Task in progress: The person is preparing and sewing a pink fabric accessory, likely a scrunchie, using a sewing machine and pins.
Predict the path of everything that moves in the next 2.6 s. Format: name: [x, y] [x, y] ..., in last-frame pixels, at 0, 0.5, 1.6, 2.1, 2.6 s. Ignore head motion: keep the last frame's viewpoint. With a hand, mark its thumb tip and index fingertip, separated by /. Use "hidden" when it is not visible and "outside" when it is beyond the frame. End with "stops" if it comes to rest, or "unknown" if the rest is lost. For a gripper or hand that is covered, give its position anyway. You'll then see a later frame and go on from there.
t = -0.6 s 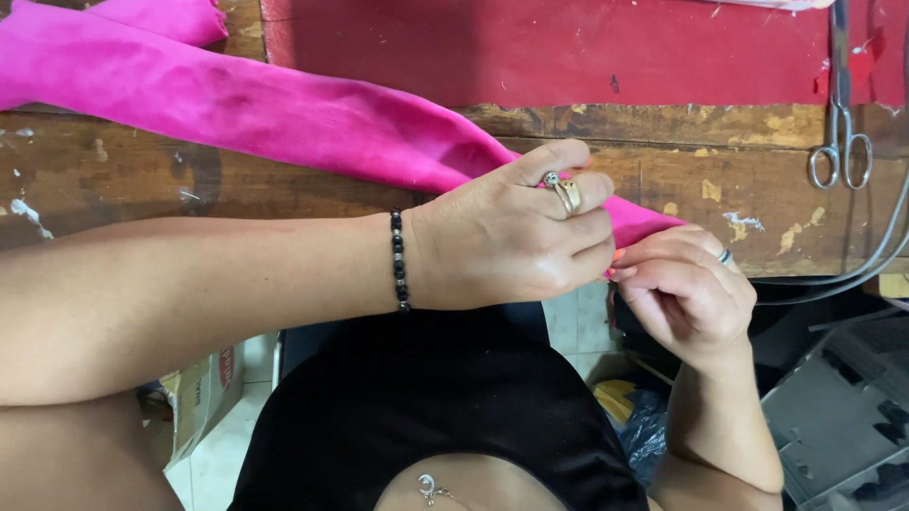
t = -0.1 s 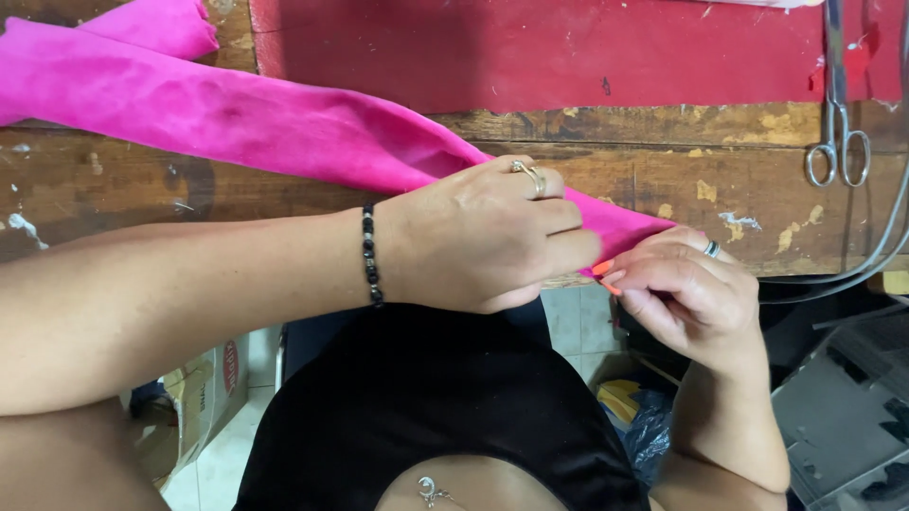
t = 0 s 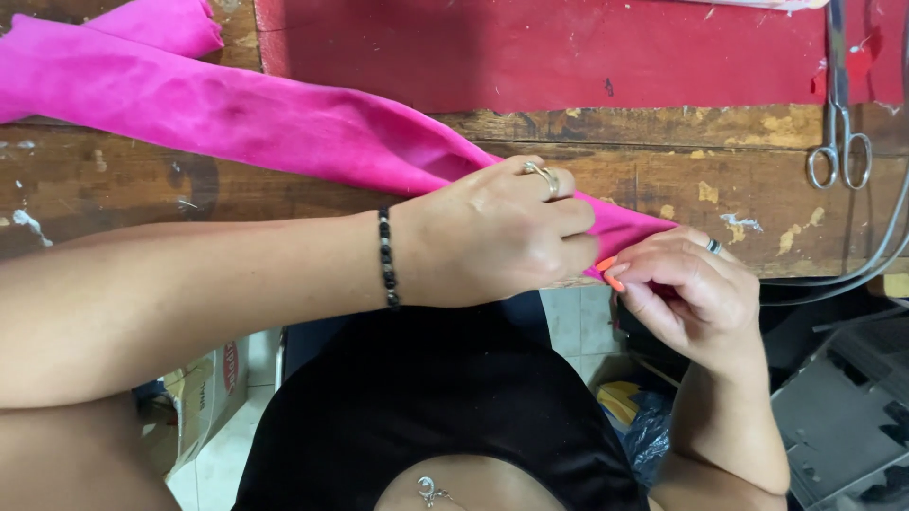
long pink fabric strip: [352, 138] [353, 139] [417, 163] [416, 161] [396, 150]
left hand: [578, 245]/[568, 251] [586, 242]/[583, 242] [646, 284]/[618, 254] [633, 256]/[614, 253] [616, 233]/[582, 242]
right hand: [615, 277]/[621, 272] [607, 279]/[627, 250] [663, 236]/[670, 236] [669, 249]/[648, 249] [622, 253]/[648, 239]

